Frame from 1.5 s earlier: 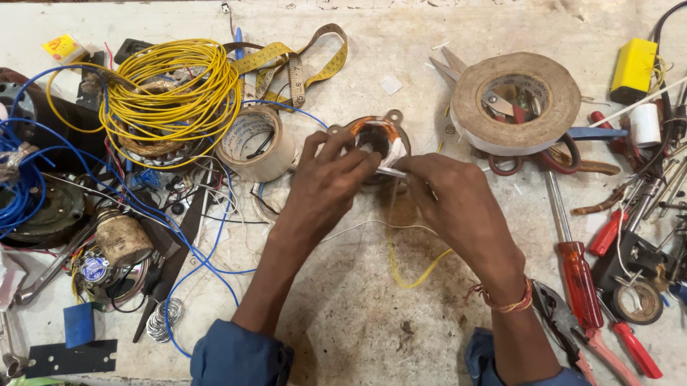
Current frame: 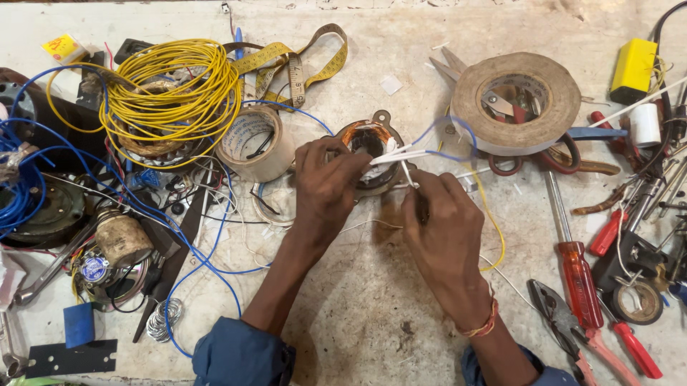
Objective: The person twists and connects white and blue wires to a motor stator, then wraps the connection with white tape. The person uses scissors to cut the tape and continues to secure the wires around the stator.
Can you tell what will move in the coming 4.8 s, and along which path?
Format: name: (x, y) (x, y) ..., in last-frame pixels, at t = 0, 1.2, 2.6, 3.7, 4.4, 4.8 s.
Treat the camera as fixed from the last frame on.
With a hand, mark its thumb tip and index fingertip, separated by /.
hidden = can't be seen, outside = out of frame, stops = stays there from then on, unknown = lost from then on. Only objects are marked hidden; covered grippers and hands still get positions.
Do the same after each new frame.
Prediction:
white-sleeved blue and yellow lead wires: (413, 154) (413, 150) (399, 152) (399, 148) (399, 150) (391, 162)
left hand: (364, 166)/(365, 156) (373, 181)/(374, 164) (380, 171)/(379, 160) (397, 172)/(383, 151) (386, 167)/(386, 154) (365, 174)/(372, 161)
right hand: (413, 192)/(411, 172) (397, 179)/(383, 164) (420, 158)/(407, 147) (420, 141)/(410, 132) (413, 143)/(405, 133) (412, 165)/(398, 156)

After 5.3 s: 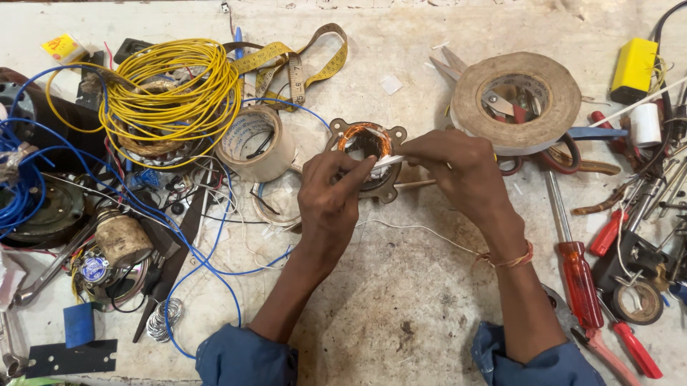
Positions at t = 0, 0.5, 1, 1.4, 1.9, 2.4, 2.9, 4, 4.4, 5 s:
white-sleeved blue and yellow lead wires: (395, 160) (395, 161) (389, 164) (389, 165) (410, 162) (416, 161) stops
thin white string: (406, 226) (406, 226) (406, 226) (406, 226) (406, 226) (406, 226) (412, 224) (432, 257) (429, 255) (395, 240)
right hand: (416, 157)/(403, 146) (419, 171)/(399, 147) (398, 167)/(393, 154) (398, 169)/(394, 160) (423, 169)/(418, 147) (445, 251)/(449, 245) (461, 260)/(462, 250) (437, 203)/(427, 192) (422, 210)/(413, 178) (443, 192)/(437, 177)

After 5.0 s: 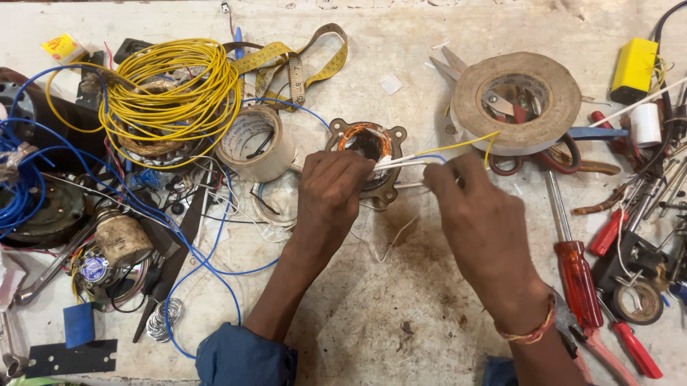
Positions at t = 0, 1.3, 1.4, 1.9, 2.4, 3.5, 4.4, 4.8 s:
thin white string: (395, 240) (389, 251) (389, 251) (384, 255) (384, 255) (381, 246) stops
left hand: (357, 175)/(369, 165) (358, 172)/(368, 166) (357, 173)/(367, 165) (362, 172)/(369, 166) (363, 172)/(368, 167) (366, 162)/(373, 154) (365, 158)/(377, 146) (366, 168)/(384, 143)
right hand: (443, 192)/(437, 177) (422, 212)/(435, 216) (414, 214)/(418, 211) (400, 215)/(404, 217) (404, 221)/(398, 215) (391, 195)/(394, 189) (386, 194)/(388, 185) (391, 201)/(385, 179)

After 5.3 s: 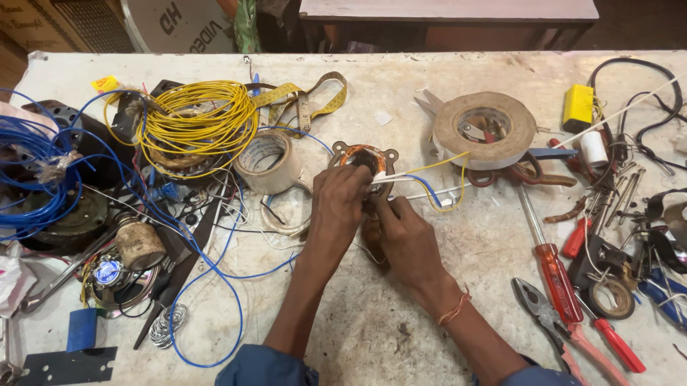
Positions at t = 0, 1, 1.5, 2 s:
white-sleeved blue and yellow lead wires: (408, 175) (384, 182) (442, 163) (451, 160)
thin white string: (375, 257) (383, 245) stops
right hand: (386, 223)/(378, 201) (389, 163)/(391, 159) (360, 159)/(367, 151) (368, 173)/(364, 167)

